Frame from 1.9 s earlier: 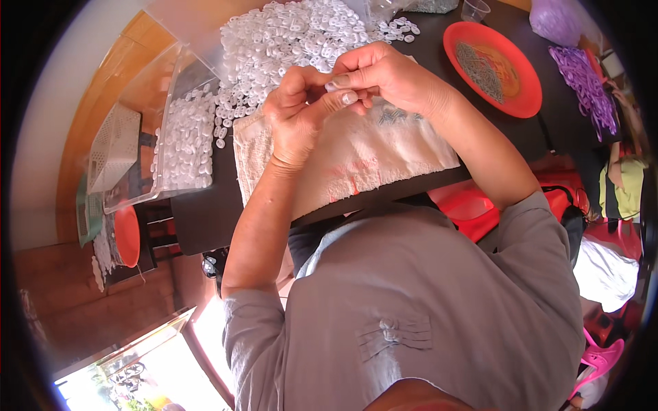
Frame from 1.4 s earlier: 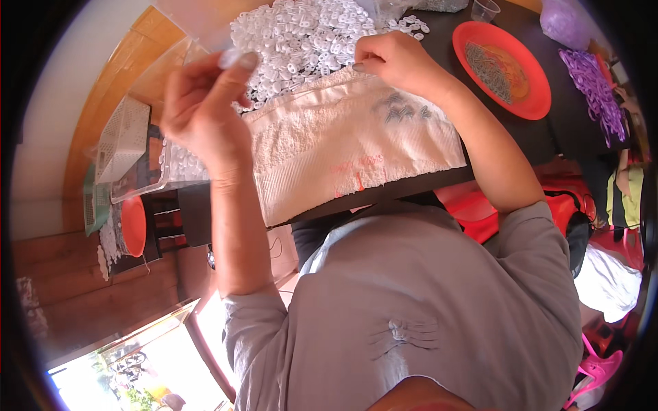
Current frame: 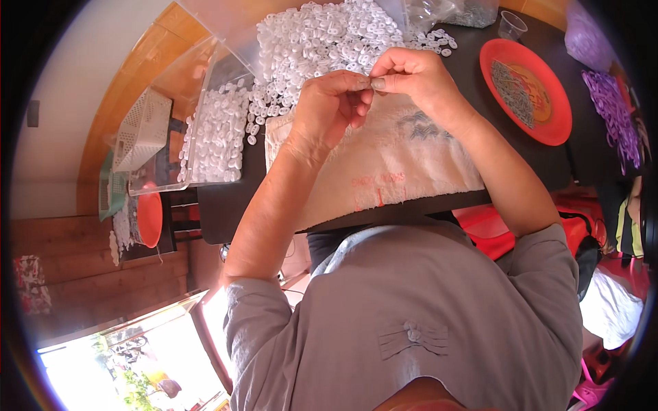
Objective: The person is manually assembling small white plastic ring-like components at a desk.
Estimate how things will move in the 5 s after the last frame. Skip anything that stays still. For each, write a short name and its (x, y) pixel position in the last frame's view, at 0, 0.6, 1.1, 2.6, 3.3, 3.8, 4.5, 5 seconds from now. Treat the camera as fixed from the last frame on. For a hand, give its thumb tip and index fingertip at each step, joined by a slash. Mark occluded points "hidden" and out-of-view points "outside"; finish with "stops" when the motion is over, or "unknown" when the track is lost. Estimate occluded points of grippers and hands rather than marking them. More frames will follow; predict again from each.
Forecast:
left hand: (363, 80)/(367, 85) (368, 91)/(374, 99) (374, 100)/(378, 103) (344, 90)/(339, 57) (340, 83)/(345, 62) (333, 80)/(342, 66) (331, 82)/(339, 76) (330, 158)/(326, 140)
right hand: (378, 84)/(375, 82) (387, 91)/(384, 90) (387, 103)/(378, 92) (372, 105)/(373, 100) (373, 106)/(371, 100) (371, 107)/(370, 100) (368, 104)/(369, 98) (368, 101)/(369, 98)

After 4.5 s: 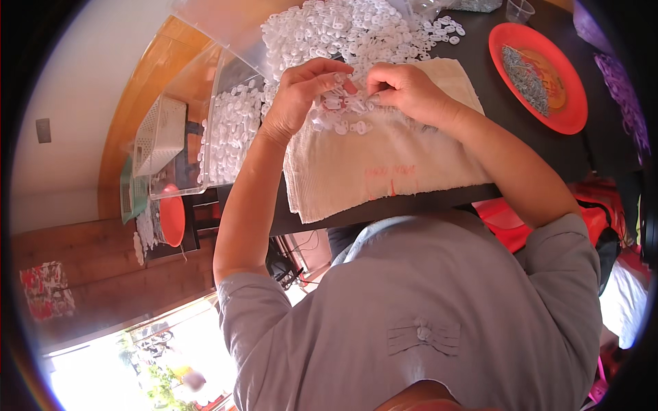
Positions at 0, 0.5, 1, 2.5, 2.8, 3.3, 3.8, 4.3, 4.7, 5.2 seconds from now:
white plastic ring piece: hidden (348, 173) (341, 155) (364, 87) (366, 84) (363, 88) (362, 95) (359, 89) stops
left hand: (339, 79)/(347, 72) (342, 155)/(338, 138) (345, 161)/(341, 151) (360, 88)/(362, 90) (362, 86)/(365, 88) (363, 91)/(364, 94) stops
right hand: (379, 99)/(379, 93) (378, 95)/(379, 92) (380, 96)/(382, 92) (374, 83)/(372, 82) (380, 80)/(377, 77) (386, 83)/(379, 78) (377, 90)/(377, 91) (379, 85)/(374, 84) (377, 84)/(376, 85) (375, 82)/(373, 84)

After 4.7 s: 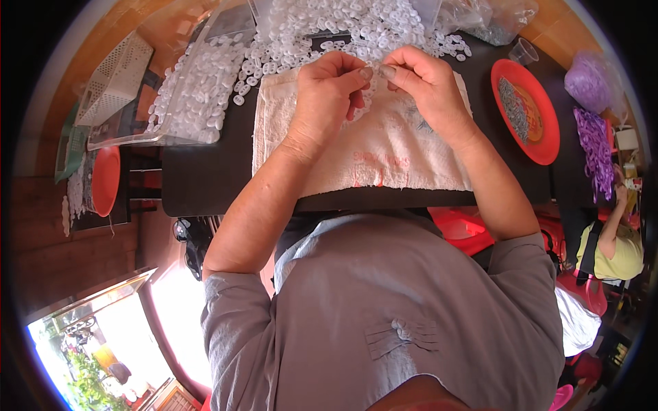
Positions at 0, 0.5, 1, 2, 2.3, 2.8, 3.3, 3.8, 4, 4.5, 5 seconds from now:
white plastic ring piece: (372, 68) (375, 68) (371, 71) hidden hidden hidden hidden (350, 59) (354, 62) (359, 63) (363, 65)
white plastic ring piece: hidden hidden hidden hidden hidden hidden (390, 93) (389, 94) (397, 76) (384, 56) (380, 57)
left hand: (371, 70)/(368, 74) (371, 71)/(371, 75) (369, 73)/(369, 76) (332, 48)/(333, 52) (335, 50)/(336, 53) (336, 51)/(336, 52) (341, 54)/(341, 57) (346, 59)/(348, 63) (350, 61)/(350, 64) (358, 62)/(356, 66) (360, 64)/(358, 67)
right hand: (388, 71)/(385, 71) (388, 67)/(383, 70) (380, 70)/(375, 72) (371, 108)/(367, 103) (370, 118)/(369, 110) (360, 128)/(350, 123) (402, 91)/(389, 85) (398, 93)/(392, 85) (402, 81)/(394, 76) (395, 55)/(384, 52) (391, 58)/(381, 54)

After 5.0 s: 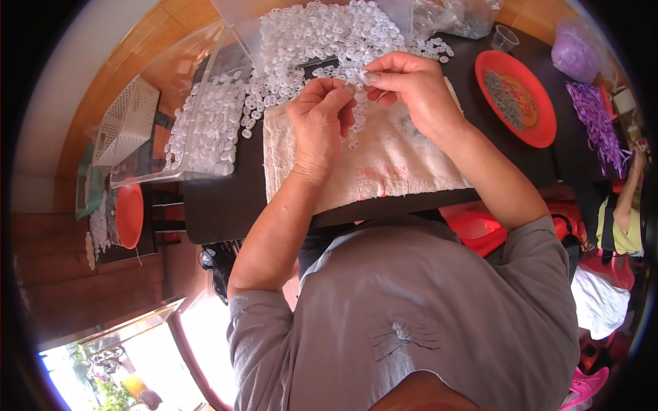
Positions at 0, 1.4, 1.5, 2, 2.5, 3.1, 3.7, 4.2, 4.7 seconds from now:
white plastic ring piece: (351, 87) (354, 89) (354, 87) (368, 93) (369, 103) (372, 103) (367, 109) (325, 90) hidden
white plastic ring piece: (365, 77) (359, 81) (359, 83) (368, 88) (369, 100) (371, 99) (367, 108) (325, 90) hidden
left hand: (347, 87)/(347, 90) (349, 89)/(351, 93) (348, 88)/(350, 92) (375, 99)/(365, 81) (379, 113)/(370, 94) (383, 113)/(370, 91) (383, 120)/(366, 107) (332, 92)/(316, 80) (297, 122)/(297, 117)
right hand: (374, 75)/(365, 73) (372, 80)/(363, 81) (373, 77)/(362, 78) (378, 79)/(373, 90) (377, 91)/(376, 110) (377, 89)/(374, 104) (372, 105)/(372, 119) (373, 93)/(376, 96) (414, 100)/(411, 95)

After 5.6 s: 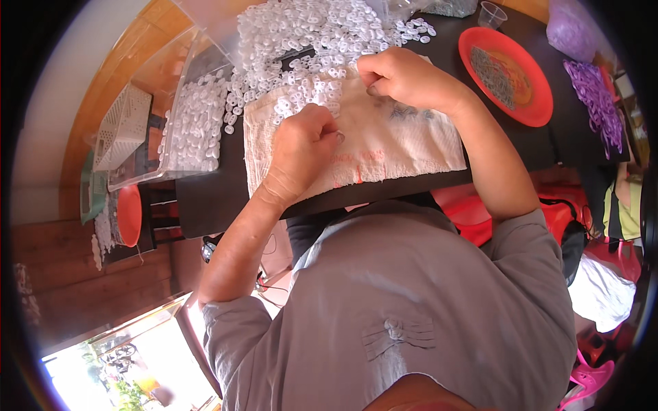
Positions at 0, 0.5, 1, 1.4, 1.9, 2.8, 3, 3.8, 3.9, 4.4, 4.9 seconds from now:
white plastic ring piece: (343, 100) (351, 83) (343, 80) (339, 73) (340, 75) (336, 76) (338, 76) (341, 80) (340, 81) (324, 71) (329, 74)
left hand: (338, 135)/(331, 131) (341, 78)/(347, 79) (336, 76)/(348, 77) (332, 74)/(339, 76) (338, 78)/(339, 79) (333, 80)/(336, 82) (334, 79)/(336, 82) (339, 82)/(341, 87) (338, 82)/(340, 88) (322, 72)/(328, 75) (327, 74)/(331, 79)
right hand: (378, 91)/(379, 87) (359, 76)/(353, 71) (360, 74)/(353, 68) (354, 75)/(349, 74) (355, 73)/(345, 68) (350, 67)/(345, 62) (354, 69)/(353, 66) (352, 75)/(350, 74) (350, 77)/(347, 77) (348, 61)/(341, 56) (345, 72)/(343, 70)

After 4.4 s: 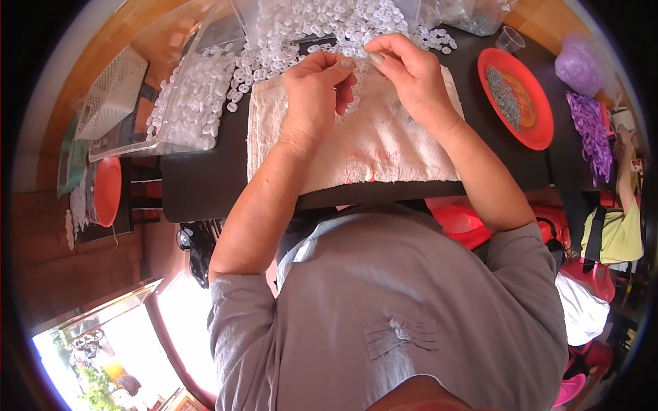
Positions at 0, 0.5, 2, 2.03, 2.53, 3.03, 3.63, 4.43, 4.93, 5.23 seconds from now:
white plastic ring piece: (349, 61) (354, 65) (325, 52) (327, 52) (354, 60) (356, 64) stops
white plastic ring piece: hidden hidden hidden hidden (375, 55) (365, 64) stops
left hand: (347, 62)/(352, 66) (352, 65)/(355, 70) (327, 53)/(328, 57) (327, 54)/(328, 58) (348, 62)/(350, 64) (350, 64)/(354, 66) stops
right hand: (376, 56)/(370, 49) (369, 66)/(367, 64) (354, 107)/(356, 96) (354, 107)/(358, 96) (382, 54)/(380, 53) (377, 65)/(373, 60) (379, 63)/(371, 58) (377, 60)/(369, 50) (378, 55)/(366, 54) (374, 62)/(370, 67)

